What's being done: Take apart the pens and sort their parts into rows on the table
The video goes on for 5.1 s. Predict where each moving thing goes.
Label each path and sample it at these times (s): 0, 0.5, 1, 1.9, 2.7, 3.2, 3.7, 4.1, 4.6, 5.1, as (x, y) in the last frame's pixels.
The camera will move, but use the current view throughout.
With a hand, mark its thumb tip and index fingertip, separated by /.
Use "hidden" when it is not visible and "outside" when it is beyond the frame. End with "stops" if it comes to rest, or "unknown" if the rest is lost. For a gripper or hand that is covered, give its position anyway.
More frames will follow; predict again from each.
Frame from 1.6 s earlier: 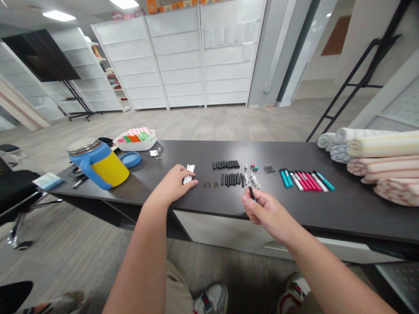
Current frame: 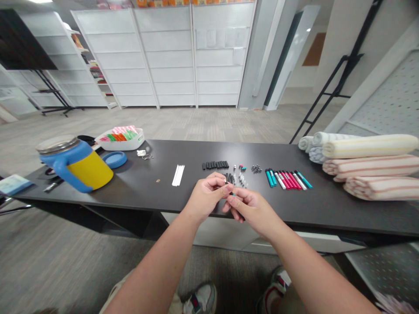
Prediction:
black pen grip section: (230, 191) (229, 190) (229, 189) (229, 189) (228, 188) (227, 186) (228, 186) (214, 175) (194, 166) (209, 171)
left hand: (234, 187)/(227, 194) (230, 183)/(227, 190) (229, 182)/(224, 190) (229, 184)/(222, 187) (227, 181)/(221, 184) (227, 181)/(222, 183) (226, 180)/(222, 182) (211, 166)/(210, 170) (199, 165)/(191, 160) (213, 173)/(211, 170)
right hand: (227, 196)/(225, 205) (233, 187)/(228, 198) (233, 187)/(228, 199) (233, 188)/(228, 201) (230, 189)/(229, 201) (230, 189)/(232, 198) (226, 194)/(232, 196) (230, 191)/(226, 198) stops

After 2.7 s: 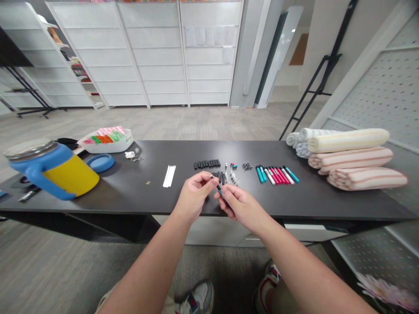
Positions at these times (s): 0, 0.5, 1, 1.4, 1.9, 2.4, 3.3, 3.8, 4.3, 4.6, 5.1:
black pen grip section: (218, 187) (217, 185) (218, 185) (203, 174) (184, 166) (200, 170) (199, 170) (200, 182) stops
left hand: (217, 180)/(212, 183) (217, 180)/(212, 182) (216, 179)/(213, 181) (200, 166)/(200, 170) (189, 165)/(182, 160) (204, 172)/(202, 169) (200, 171)/(201, 169) (205, 182)/(206, 181) (197, 179)/(203, 178) stops

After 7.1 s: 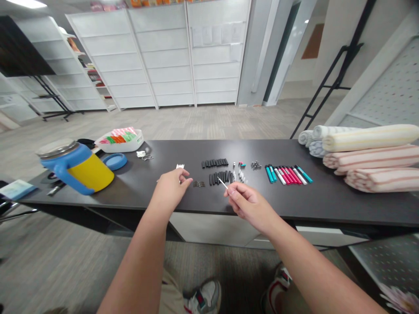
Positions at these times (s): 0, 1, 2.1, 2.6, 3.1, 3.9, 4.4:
teal pen barrel: hidden hidden hidden (239, 198) (239, 195) (242, 184) (257, 181)
white pen refill: (223, 183) (224, 182) (168, 165) (174, 174) stops
left hand: (190, 180)/(189, 177) (225, 189)/(226, 187) (170, 167)/(169, 167) (174, 168)/(174, 170) (229, 197)/(233, 191) (235, 196)/(234, 199) (236, 196)/(236, 196)
right hand: (229, 189)/(226, 197) (229, 189)/(228, 198) (229, 190)/(226, 198) (234, 186)/(228, 189) (231, 194)/(232, 194) (235, 188)/(238, 192) (252, 177)/(250, 182)

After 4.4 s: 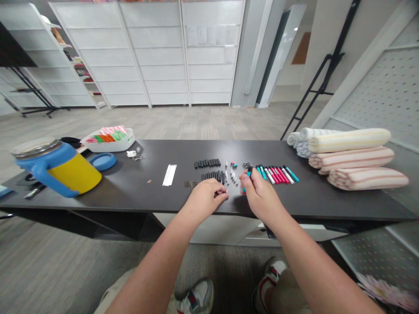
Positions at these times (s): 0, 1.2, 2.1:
teal pen barrel: (247, 181) (250, 185) (271, 168)
left hand: (228, 196)/(228, 195) (227, 195)/(226, 194) (229, 187)/(226, 190)
right hand: (243, 177)/(241, 182) (242, 189)/(246, 189) (272, 169)/(273, 166)

